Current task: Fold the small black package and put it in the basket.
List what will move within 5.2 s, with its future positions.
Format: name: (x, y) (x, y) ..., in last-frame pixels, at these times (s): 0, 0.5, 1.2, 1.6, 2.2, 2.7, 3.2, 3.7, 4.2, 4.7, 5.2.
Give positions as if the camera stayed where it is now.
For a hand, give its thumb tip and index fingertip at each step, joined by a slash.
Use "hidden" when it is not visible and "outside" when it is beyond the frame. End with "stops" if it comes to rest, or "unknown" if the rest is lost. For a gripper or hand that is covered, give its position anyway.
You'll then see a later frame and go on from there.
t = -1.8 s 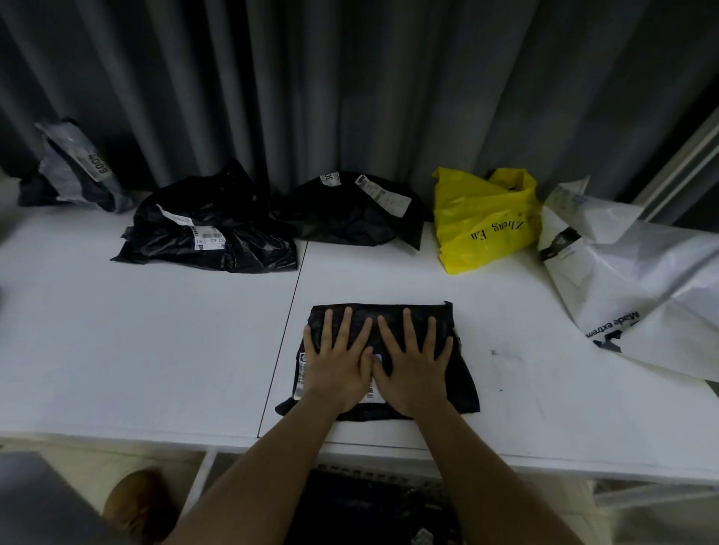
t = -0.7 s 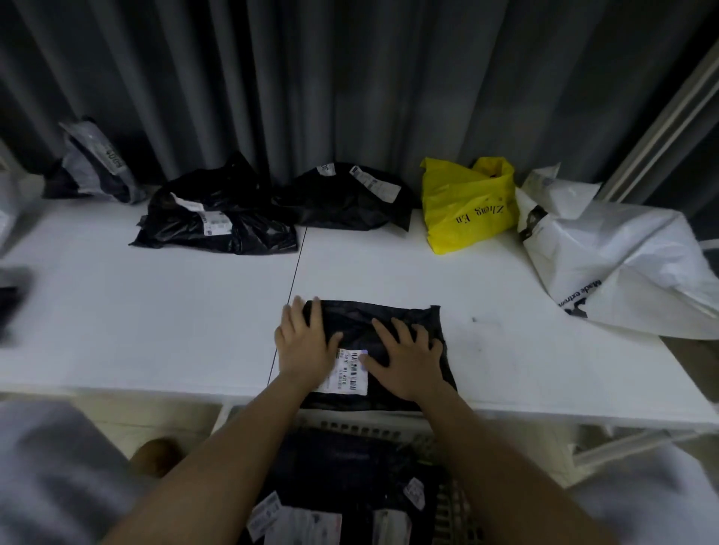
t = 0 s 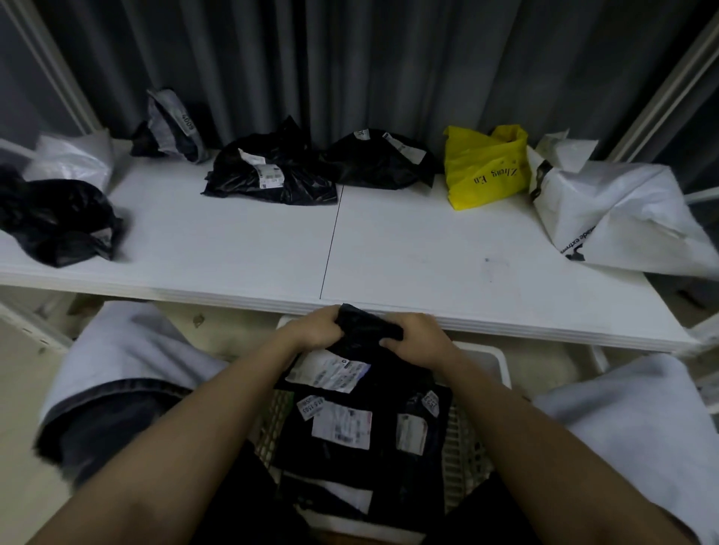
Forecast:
small black package with white label: (354, 362) (362, 452) (362, 452) hidden hidden hidden hidden hidden hidden hidden hidden
black package with 2018 sticker: (58, 219) (58, 219) (58, 219) (58, 219) (69, 221) (233, 187) (368, 188) (400, 194) (387, 188) (389, 206) (392, 185)
left hand: (338, 332)/(358, 324) (312, 352)/(311, 340) (260, 220)/(263, 213) (146, 215)/(132, 206) (98, 234)/(93, 211) (196, 167)/(199, 152) (326, 108)/(333, 96) (368, 160)/(362, 159) (376, 149)/(373, 142) (335, 167)/(332, 165) (326, 145)/(328, 143)
right hand: (380, 340)/(380, 324) (359, 344)/(350, 335) (312, 229)/(308, 227) (208, 216)/(206, 217) (159, 228)/(158, 227) (245, 205)/(265, 148) (417, 158)/(410, 148) (458, 170)/(453, 157) (402, 188)/(407, 141) (463, 185)/(459, 180) (455, 187)/(461, 160)

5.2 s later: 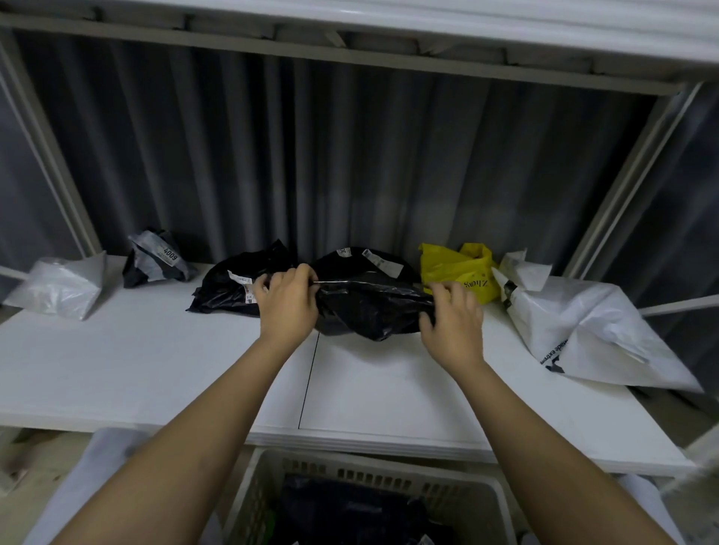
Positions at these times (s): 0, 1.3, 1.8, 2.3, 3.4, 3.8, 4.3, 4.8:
black package with 2018 sticker: (371, 309) (365, 382) (373, 378) (373, 379) (373, 381) (373, 382) (375, 380) (373, 375)
left hand: (308, 283)/(309, 280) (365, 354)/(361, 334) (368, 366)/(355, 345) (367, 372)/(352, 348) (380, 359)/(357, 332) (370, 350)/(345, 328) (363, 353)/(355, 329) (356, 350)/(349, 328)
right hand: (428, 317)/(431, 292) (383, 353)/(387, 340) (386, 367)/(401, 344) (383, 369)/(401, 345) (380, 359)/(389, 336) (378, 358)/(394, 335) (364, 354)/(377, 331) (370, 357)/(382, 335)

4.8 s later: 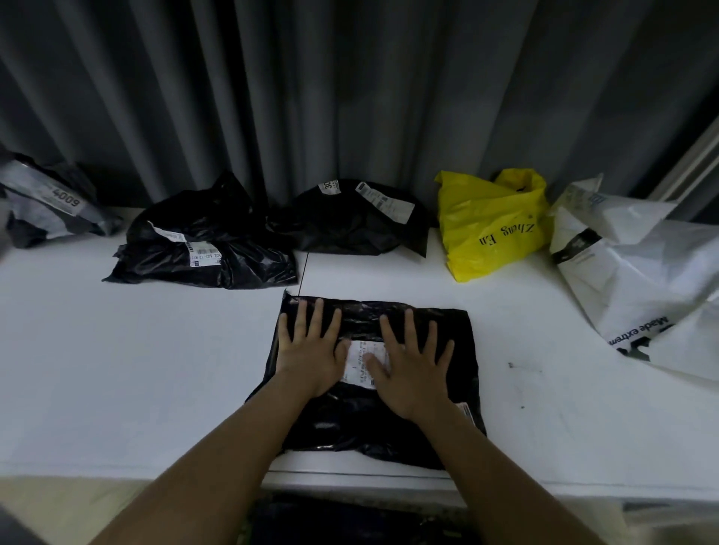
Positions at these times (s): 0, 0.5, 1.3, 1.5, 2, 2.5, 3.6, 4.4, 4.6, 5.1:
black package with 2018 sticker: (373, 376) (369, 390) (368, 419) (369, 417) (386, 441) (384, 485) (377, 431) (384, 461) outside outside
left hand: (348, 336)/(337, 303) (356, 381)/(344, 336) (324, 456)/(323, 399) (278, 453)/(308, 394) (258, 455)/(290, 389) (272, 496)/(282, 426) (373, 396)/(347, 338) (283, 404)/(264, 375) (259, 461)/(256, 429) outside
right hand: (367, 352)/(385, 312) (362, 391)/(379, 342) (402, 466)/(385, 406) (425, 463)/(394, 400) (470, 477)/(437, 410) (451, 518)/(439, 470) (381, 399)/(405, 345) (471, 415)/(491, 369) (485, 493)/(478, 441) outside

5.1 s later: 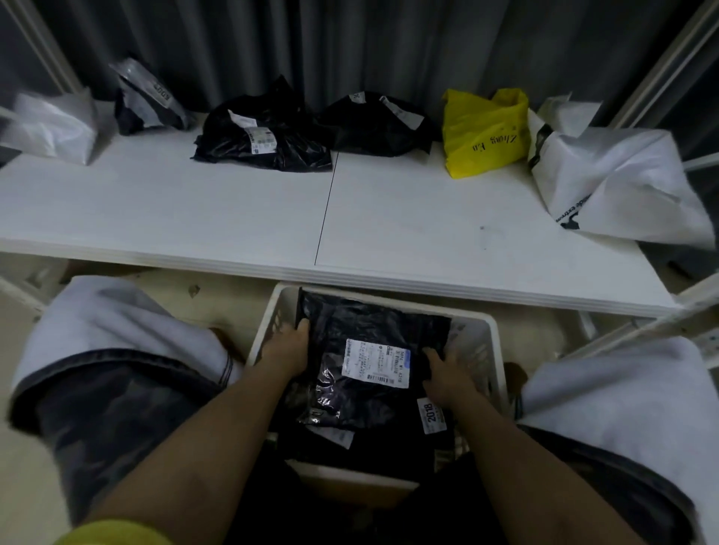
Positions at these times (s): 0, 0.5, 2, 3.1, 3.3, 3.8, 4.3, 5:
black package with 2018 sticker: (368, 365) (366, 331) stops
glossy black package with barcode label: (262, 134) (262, 134) (258, 142) (380, 126) (391, 138) (422, 191) (414, 216) (395, 213)
left hand: (297, 351)/(300, 333) (320, 300)/(318, 294) (260, 148)/(262, 127) (322, 54)/(334, 52) (334, 66)/(347, 61) (379, 110)/(351, 91) (383, 158)/(370, 168) (357, 156)/(348, 160)
right hand: (425, 382)/(427, 348) (375, 311)/(384, 288) (313, 134)/(310, 137) (379, 90)/(458, 59) (394, 122)/(428, 105) (438, 139)/(430, 132) (406, 138)/(409, 115) (430, 197)/(457, 189)

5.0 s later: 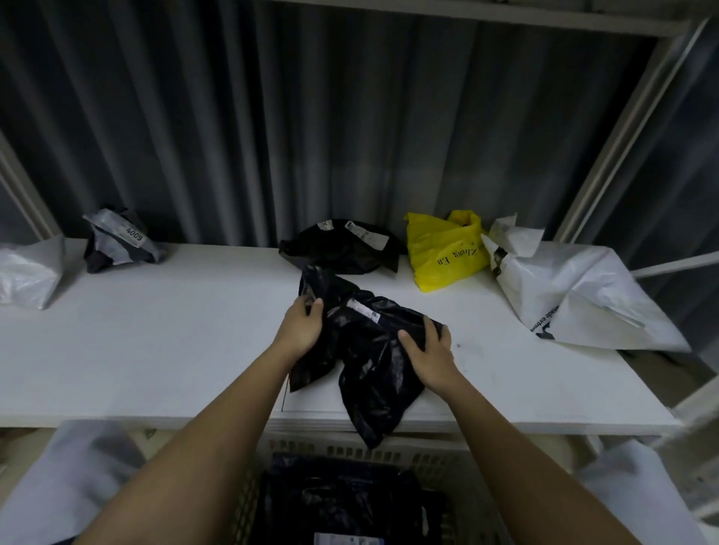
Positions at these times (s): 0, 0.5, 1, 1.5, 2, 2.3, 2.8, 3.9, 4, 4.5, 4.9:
glossy black package with barcode label: (365, 343) (367, 335) (361, 344) (356, 344) (357, 353) (356, 354) (357, 355) (359, 356) (358, 358) (370, 386) (348, 360)
left hand: (320, 297)/(312, 296) (321, 332)/(316, 330) (277, 361)/(287, 359) (352, 315)/(350, 290) (352, 346)/(349, 318) (350, 351)/(345, 324) (351, 354)/(344, 327) (341, 390)/(331, 361) (341, 391)/(331, 361) (354, 385)/(343, 361) (335, 367)/(328, 340)
right hand: (397, 331)/(424, 316) (366, 379)/(392, 330) (420, 379)/(421, 355) (366, 320)/(373, 297) (355, 346)/(366, 321) (354, 351)/(367, 325) (353, 352)/(365, 327) (349, 395)/(361, 363) (350, 395)/(362, 365) (372, 386)/(376, 360) (362, 393)/(371, 362)

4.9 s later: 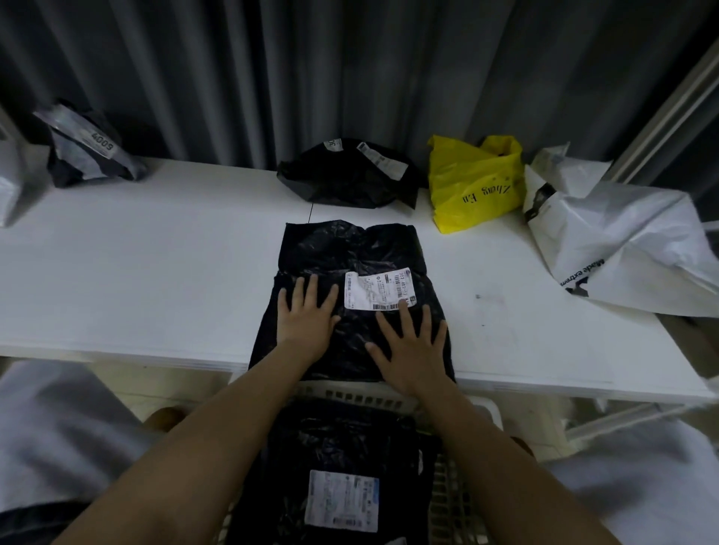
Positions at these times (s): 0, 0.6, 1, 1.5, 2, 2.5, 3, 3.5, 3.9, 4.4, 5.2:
glossy black package with barcode label: (354, 303) (352, 296) (353, 296) (357, 306) (358, 302) (351, 289) (338, 290) (347, 287) (375, 298) (367, 294) (370, 310)
left hand: (339, 311)/(332, 280) (338, 332)/(333, 299) (339, 330)/(333, 300) (339, 327)/(329, 302) (337, 329)/(317, 295) (319, 307)/(310, 274) (324, 319)/(329, 288) (337, 371)/(343, 315) (280, 351)/(313, 306) (353, 322)/(344, 286) (322, 320)/(282, 284)
right hand: (369, 341)/(380, 307) (385, 339)/(393, 305) (391, 342)/(407, 310) (373, 352)/(377, 339) (369, 334)/(384, 301) (428, 326)/(441, 309) (420, 316)/(414, 313) (413, 357)/(406, 342) (408, 375)/(403, 353) (355, 333)/(371, 295) (366, 363)/(379, 332)

